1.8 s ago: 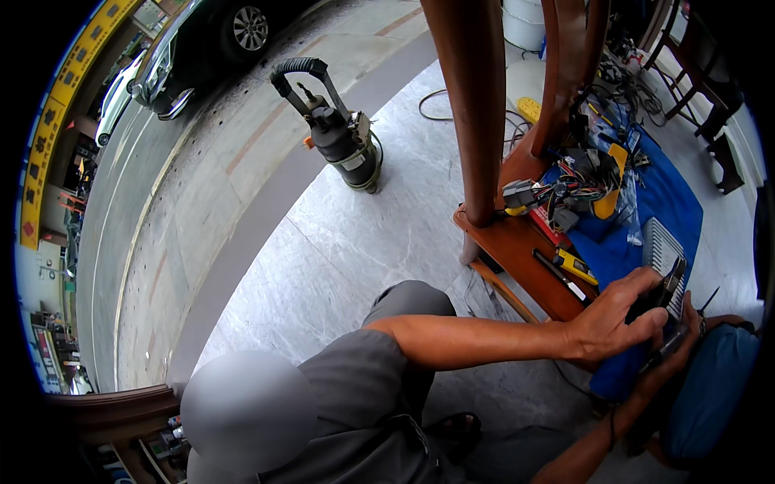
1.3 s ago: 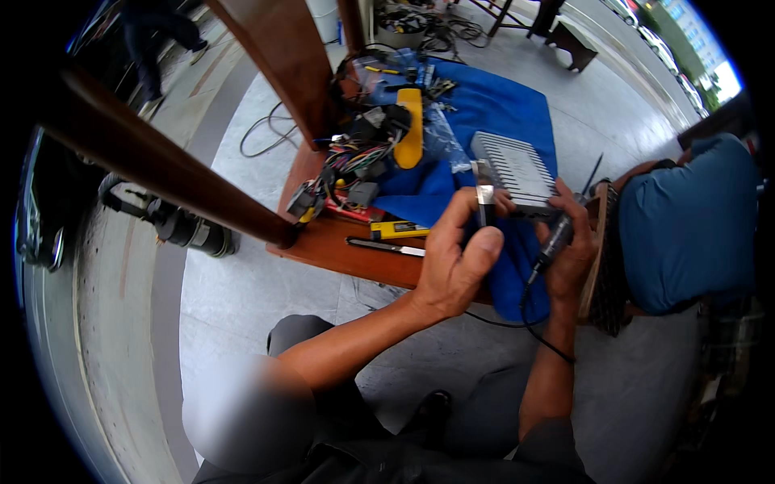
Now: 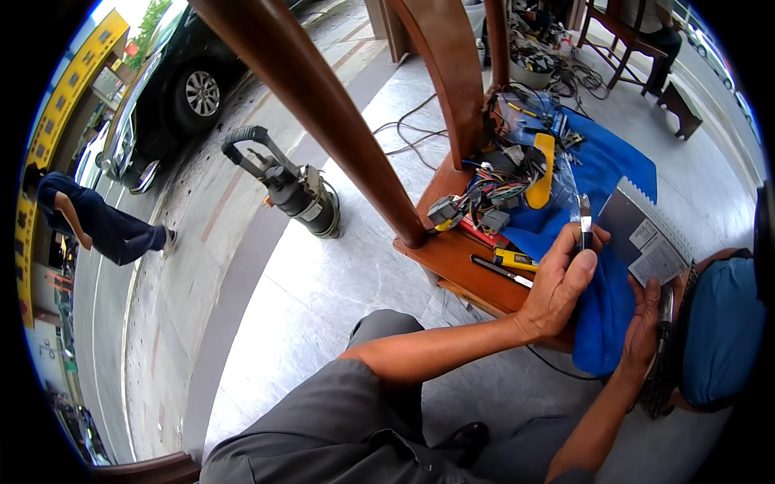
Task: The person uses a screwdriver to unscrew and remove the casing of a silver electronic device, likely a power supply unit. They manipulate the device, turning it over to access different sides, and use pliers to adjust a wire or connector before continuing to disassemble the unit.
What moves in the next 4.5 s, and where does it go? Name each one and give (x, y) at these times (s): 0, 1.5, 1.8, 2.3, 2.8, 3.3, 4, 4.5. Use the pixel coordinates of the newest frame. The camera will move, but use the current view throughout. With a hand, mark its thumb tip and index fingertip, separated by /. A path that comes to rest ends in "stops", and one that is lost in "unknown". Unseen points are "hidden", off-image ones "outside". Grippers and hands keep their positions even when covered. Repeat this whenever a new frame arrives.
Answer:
silver finned electronic device: (643, 232) hidden (613, 192) (606, 190) (616, 208) (607, 230) (590, 247) (599, 243)
clear-handled corded screwdriver probe: (665, 309) hidden hidden hidden hidden (639, 289) (614, 302) (622, 300)
black-handled plier-like metal clip: (586, 225) (560, 233) (539, 240) (533, 250) (525, 241) (505, 234) (522, 235) (563, 244)
left hand: (591, 254)/(597, 241) (585, 264)/(564, 245) (545, 267)/(542, 251) (531, 275)/(537, 250) (532, 256)/(531, 253) (501, 258)/(518, 263) (517, 251)/(534, 261) (561, 261)/(566, 259)
right hand: (655, 277)/(665, 261) (620, 270)/(634, 247) (623, 264)/(637, 243) (628, 258)/(643, 240) (636, 256)/(642, 238) (618, 265)/(634, 248) (609, 279)/(618, 264) (614, 279)/(624, 263)

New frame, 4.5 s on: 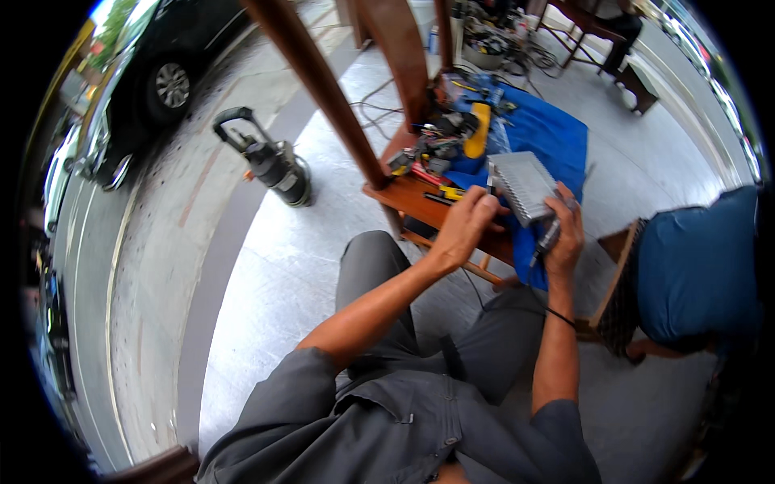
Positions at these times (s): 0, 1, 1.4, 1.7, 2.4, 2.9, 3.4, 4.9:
silver finned electronic device: (526, 185) (566, 167) (548, 163) (552, 170) (557, 175) (590, 202) (587, 203) (583, 186)
clear-handled corded screwdriver probe: (552, 230) (591, 216) (577, 218) (578, 229) (590, 227) stops
black-handled plier-like metal clip: (492, 184) (499, 184) (475, 171) (473, 173) (471, 168) (468, 167) (468, 169) (407, 199)
left hand: (488, 194)/(498, 198) (499, 193)/(501, 196) (478, 186)/(487, 192) (472, 186)/(483, 198) (470, 182)/(481, 194) (467, 181)/(481, 193) (465, 182)/(479, 192) (416, 223)/(396, 194)
right hand: (543, 215)/(548, 199) (581, 206)/(590, 191) (560, 196)/(568, 185) (564, 198)/(569, 185) (582, 204)/(566, 189) (592, 213)/(571, 183) (591, 209)/(575, 199) (587, 210)/(576, 186)

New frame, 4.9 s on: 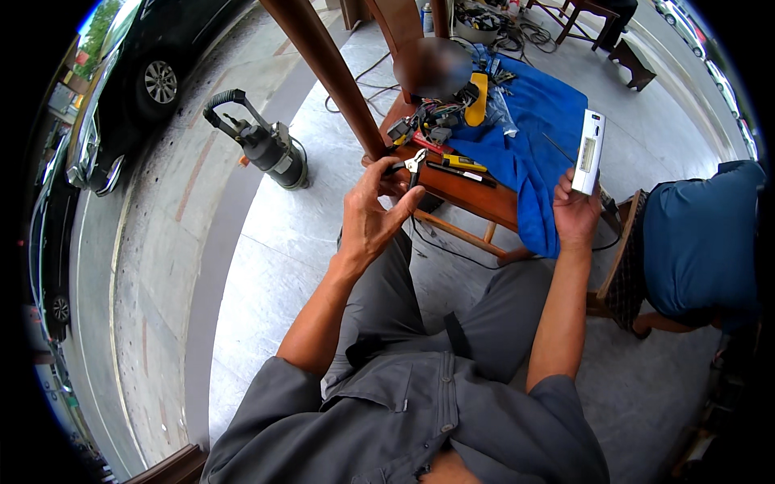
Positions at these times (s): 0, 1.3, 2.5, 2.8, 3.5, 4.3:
silver finned electronic device: (589, 152) (573, 143) (575, 143) (578, 143) (586, 129) (586, 127)
black-handled plier-like metal clip: (412, 166) (434, 75) (471, 67) (484, 63) (510, 57) hidden
left hand: (423, 190)/(401, 162) (427, 91)/(410, 82) (479, 61)/(477, 91) (499, 95)/(503, 108) (504, 76)/(504, 75) (511, 97)/(504, 108)

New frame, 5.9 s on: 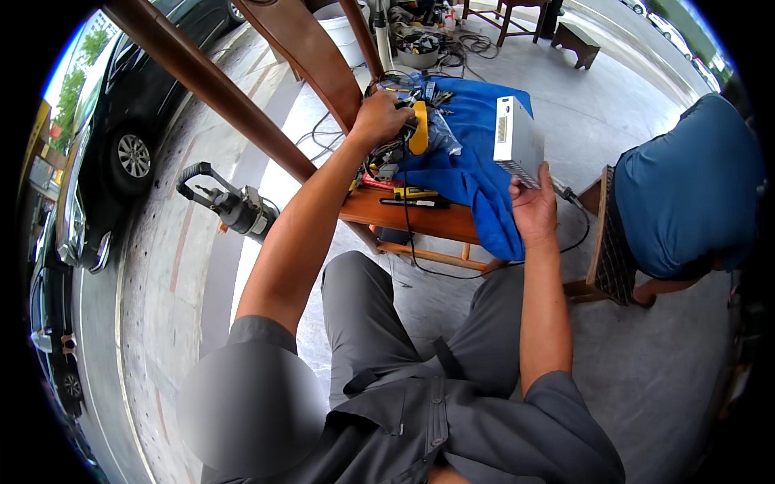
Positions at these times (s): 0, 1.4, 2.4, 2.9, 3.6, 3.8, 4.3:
silver finned electronic device: (517, 140) (513, 141) (511, 140) (501, 143) (478, 162) (485, 166) (482, 152)
clear-handled corded screwdriver probe: (558, 186) (557, 185) (556, 186) (553, 184) (535, 190) (535, 192) (528, 183)
left hand: (409, 112)/(399, 113) (412, 101)/(402, 110) (419, 95)/(402, 108) (449, 117)/(433, 106) (468, 176)/(465, 156) (473, 186)/(467, 160) (480, 176)/(467, 148)
right hand: (546, 165)/(530, 160) (544, 163)/(526, 158) (542, 164)/(527, 159) (537, 163)/(524, 156) (508, 171)/(516, 148) (510, 175)/(516, 156) (505, 164)/(515, 150)

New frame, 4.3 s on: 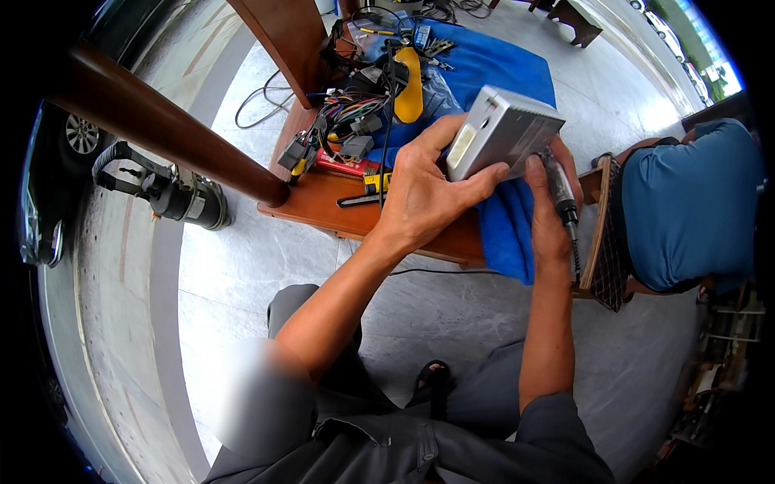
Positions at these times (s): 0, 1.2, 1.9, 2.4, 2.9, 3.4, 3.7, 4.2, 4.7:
silver finned electronic device: (504, 133) (531, 178) (522, 174) (523, 182) stops
clear-handled corded screwdriver probe: (558, 185) (692, 277) (686, 273) (674, 292) (665, 272) (664, 267) (663, 264) (663, 260) (661, 258)
left hand: (504, 172)/(485, 125) (515, 200)/(515, 155) (514, 198)/(496, 144) (515, 206)/(498, 150) (517, 217)/(502, 154) stops
right hand: (535, 157)/(540, 134) (689, 244)/(695, 207) (697, 293)/(661, 223) (656, 267)/(659, 239) (645, 233)/(642, 223) (641, 228)/(638, 220) (642, 227)/(638, 219) stops

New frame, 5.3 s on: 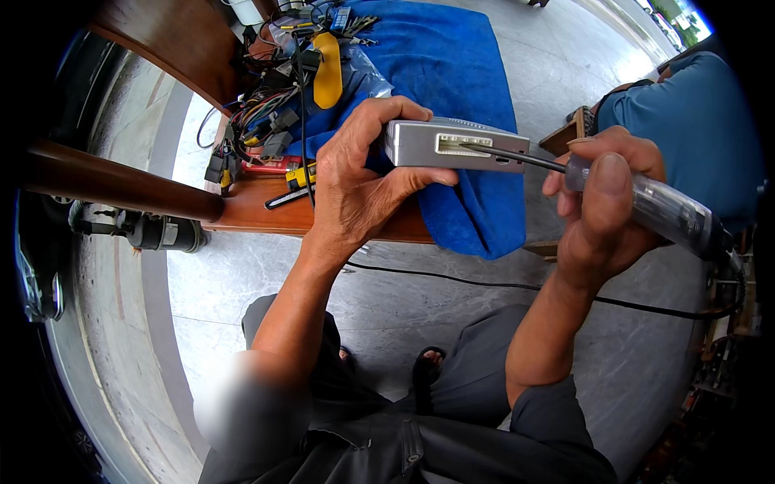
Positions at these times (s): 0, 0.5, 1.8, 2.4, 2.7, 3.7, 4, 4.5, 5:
silver finned electronic device: (458, 145) (460, 146) (443, 136) (422, 119) (388, 95) (426, 104) (421, 102) (409, 89) (412, 85)
clear-handled corded screwdriver probe: (637, 197) (637, 199) (650, 227) (548, 172) (528, 164) (550, 141) (545, 135) (532, 145) (532, 156)
left hand: (454, 183)/(420, 112) (455, 180)/(419, 111) (445, 168)/(405, 107) (422, 147)/(385, 97) (344, 120)/(348, 92) (329, 84)/(362, 59) (323, 83)/(354, 60) (346, 86)/(370, 76) (362, 93)/(375, 85)
right hand: (602, 164)/(585, 147) (601, 167)/(583, 146) (603, 192)/(609, 128) (478, 153)/(497, 96) (465, 142)/(483, 90) (524, 91)/(500, 82) (501, 108)/(521, 68) (472, 118)/(501, 76) (474, 118)/(505, 83)

